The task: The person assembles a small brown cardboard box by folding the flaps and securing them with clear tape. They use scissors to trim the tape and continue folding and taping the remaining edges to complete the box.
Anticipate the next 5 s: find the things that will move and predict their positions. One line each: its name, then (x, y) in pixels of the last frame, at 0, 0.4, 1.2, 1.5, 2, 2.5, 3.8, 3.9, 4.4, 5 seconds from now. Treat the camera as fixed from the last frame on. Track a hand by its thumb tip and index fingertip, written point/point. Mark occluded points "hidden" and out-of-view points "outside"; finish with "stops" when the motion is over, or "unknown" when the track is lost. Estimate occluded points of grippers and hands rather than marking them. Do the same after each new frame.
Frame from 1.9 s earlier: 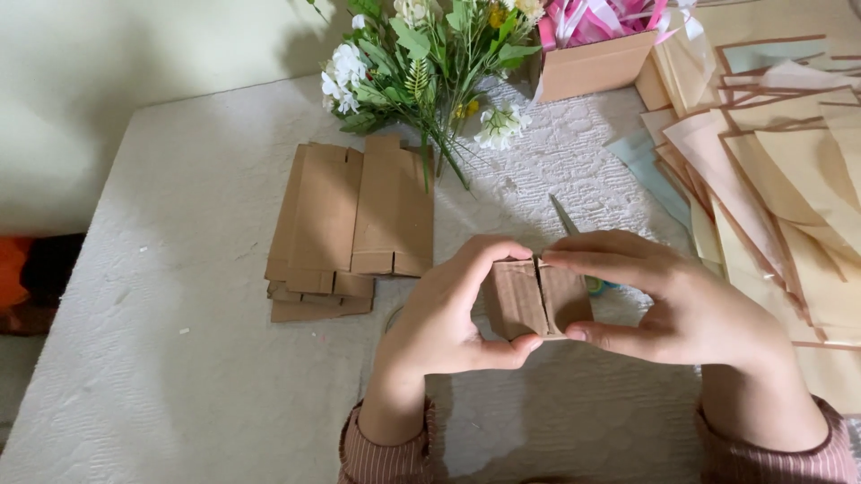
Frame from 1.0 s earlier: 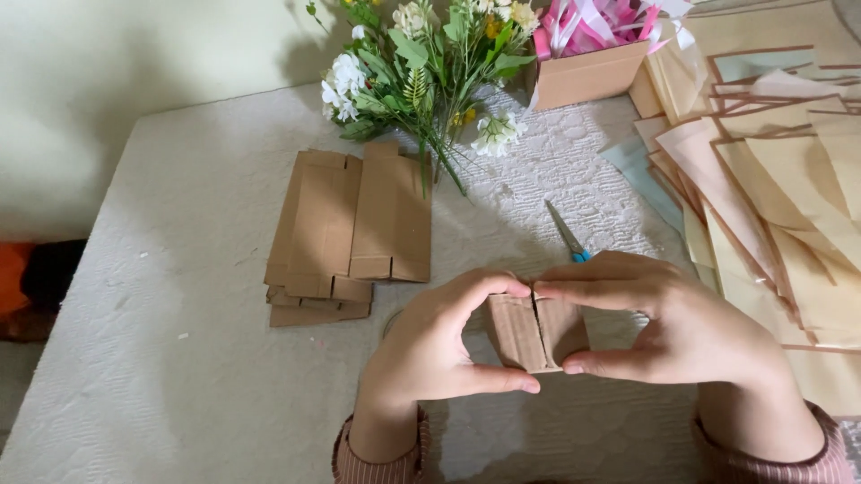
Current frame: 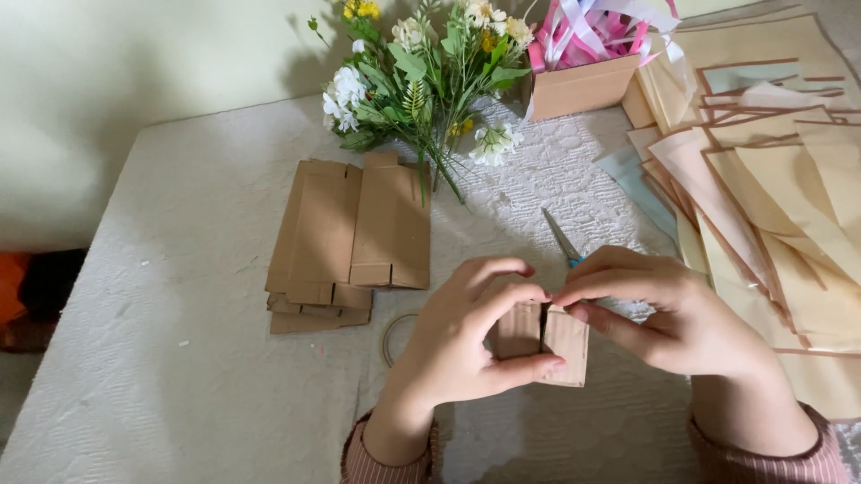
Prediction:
small brown cardboard box: (541, 340) (541, 341) (537, 287) (543, 289) (539, 290) (538, 288) (537, 284) (534, 287) (527, 305) (541, 311)
left hand: (561, 362)/(541, 296) (553, 357)/(541, 303) (517, 293)/(533, 288) (536, 293)/(547, 292) (526, 275)/(541, 277) (554, 293)/(531, 293) (533, 297)/(529, 291) (526, 295)/(520, 291) (510, 310)/(499, 308) (529, 326)/(518, 292)
right hand: (579, 314)/(554, 305) (586, 309)/(604, 314) (571, 313)/(573, 302) (572, 305)/(607, 296) (564, 315)/(579, 299) (559, 313)/(579, 305) (543, 305)/(575, 316) (544, 305)/(571, 310) (547, 336)/(512, 251) (553, 373)/(547, 295)

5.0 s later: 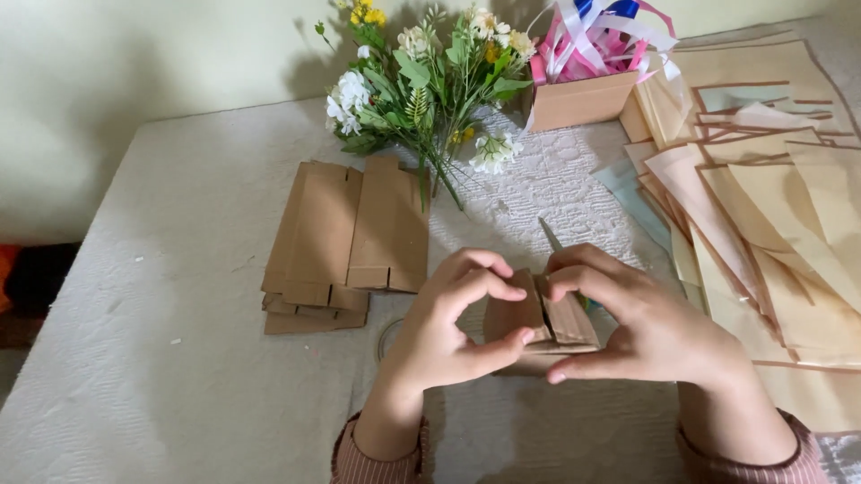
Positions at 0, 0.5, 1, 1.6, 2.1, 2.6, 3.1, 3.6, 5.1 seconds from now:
left hand: (528, 334)/(518, 300) (517, 346)/(517, 316) (517, 330)/(526, 309) (528, 327)/(527, 307) (528, 338)/(526, 325) (541, 345)/(524, 296) (543, 349)/(529, 308) (545, 338)/(533, 292) (541, 336)/(535, 274)
right hand: (550, 382)/(546, 304) (574, 359)/(541, 303) (571, 350)/(546, 276) (568, 343)/(544, 269) (564, 355)/(546, 269) (568, 362)/(549, 265) (563, 365)/(549, 270) (556, 352)/(552, 261) (555, 346)/(537, 263)

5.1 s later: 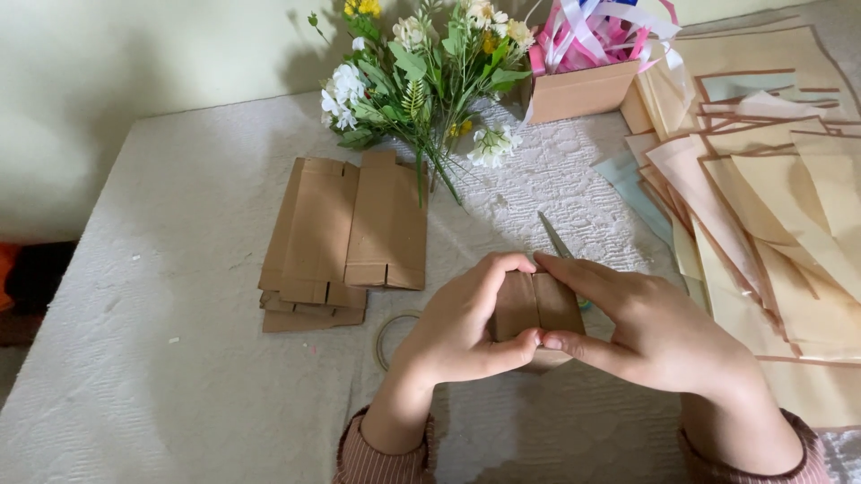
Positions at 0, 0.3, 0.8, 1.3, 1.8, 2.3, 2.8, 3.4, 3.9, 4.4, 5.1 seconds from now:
left hand: (539, 333)/(533, 270) (537, 333)/(533, 273) (535, 329)/(528, 271) (536, 326)/(525, 279) (536, 328)/(523, 271) (529, 337)/(520, 278) (539, 368)/(522, 277) (536, 345)/(521, 276) stops
right hand: (553, 343)/(535, 258) (550, 345)/(532, 259) (552, 343)/(538, 256) (550, 342)/(539, 257) (554, 338)/(538, 255) (551, 350)/(551, 281) (556, 336)/(550, 296) (558, 349)/(554, 304) (561, 352)/(556, 297) (567, 349)/(556, 297) (568, 360)/(553, 300)

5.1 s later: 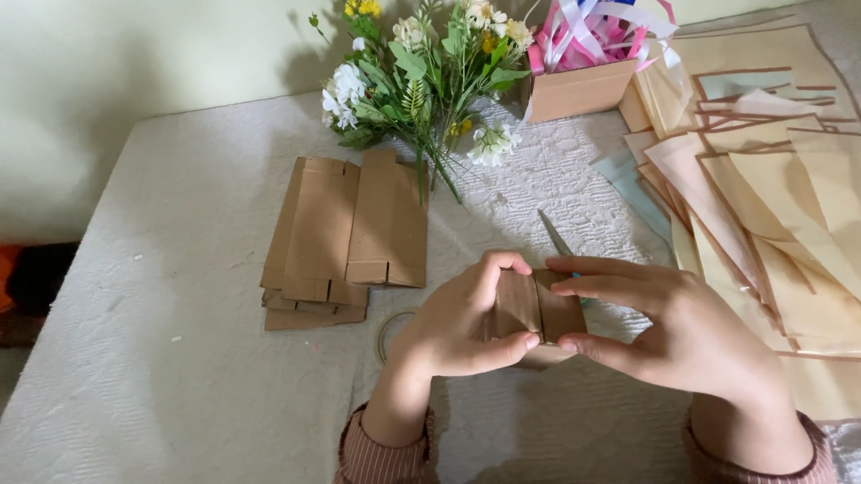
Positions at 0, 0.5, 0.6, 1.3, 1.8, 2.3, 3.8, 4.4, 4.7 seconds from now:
small brown cardboard box: (540, 315) (541, 309) (538, 307) (543, 289) (546, 286) (549, 287) (554, 293) (554, 317) (548, 317)
left hand: (535, 336)/(525, 274) (535, 322)/(530, 277) (536, 330)/(531, 286) (542, 287)/(550, 282) (540, 283)/(542, 282) (546, 289)/(549, 288) (557, 299)/(559, 296) (549, 344)/(559, 344) (539, 343)/(546, 343)
right hand: (568, 353)/(552, 294) (562, 342)/(552, 313) (569, 326)/(560, 313) (597, 229)/(596, 232) (595, 237)/(596, 227) (605, 237)/(623, 261) (596, 253)/(633, 300) (578, 337)/(550, 292) (565, 333)/(547, 285)

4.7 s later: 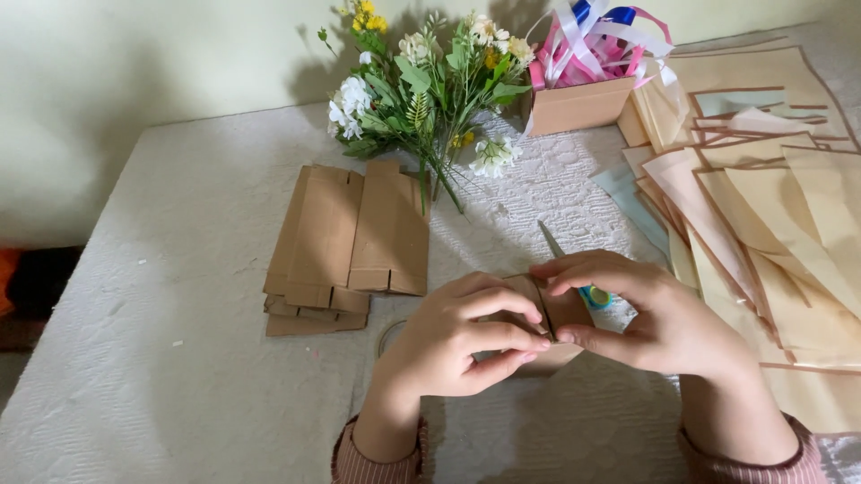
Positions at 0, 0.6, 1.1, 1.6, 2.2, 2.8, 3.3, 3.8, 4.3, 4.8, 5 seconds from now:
left hand: (539, 348)/(546, 348) (528, 338)/(530, 306) (518, 356)/(527, 296) (530, 358)/(533, 286) (534, 357)/(532, 286) (536, 354)/(534, 283) (535, 354)/(533, 282) (536, 333)/(530, 276) (539, 331)/(528, 294) (542, 344)/(525, 276) (435, 296)/(435, 265)
right hand: (564, 339)/(547, 292) (585, 356)/(548, 302) (585, 358)/(542, 302) (588, 356)/(549, 301) (587, 357)/(550, 299) (587, 353)/(552, 298) (588, 354)/(551, 298) (582, 340)/(547, 286) (574, 345)/(544, 311) (572, 341)/(555, 304) (588, 330)/(574, 297)

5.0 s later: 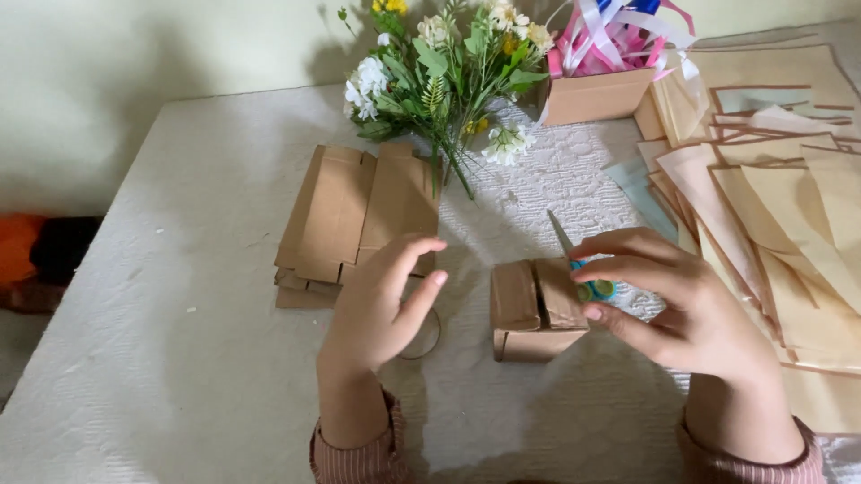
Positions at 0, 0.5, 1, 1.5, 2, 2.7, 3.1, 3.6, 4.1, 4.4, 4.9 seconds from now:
roll of clear tape: (410, 329) (417, 326) (452, 331) (496, 377) (504, 399) (519, 397) (480, 363) (465, 306) (449, 338) (519, 435) (528, 437)
left hand: (440, 273)/(441, 244) (403, 301)/(418, 294) (436, 300)/(453, 297) (498, 344)/(519, 357) (502, 383)/(511, 367) (510, 371)/(530, 362) (493, 308)/(485, 301) (452, 239)/(433, 235) (413, 290)/(391, 303) (486, 467)/(480, 469) (566, 474)/(558, 328)
right hand: (588, 312)/(576, 279) (592, 279)/(577, 254) (610, 291)/(603, 258) (568, 336)/(551, 301) (573, 347)/(554, 334) (589, 343)/(567, 337) (614, 346)/(595, 348) (619, 347)/(604, 359) (681, 281)/(676, 285) (655, 270)/(662, 282) (619, 259)/(636, 280)

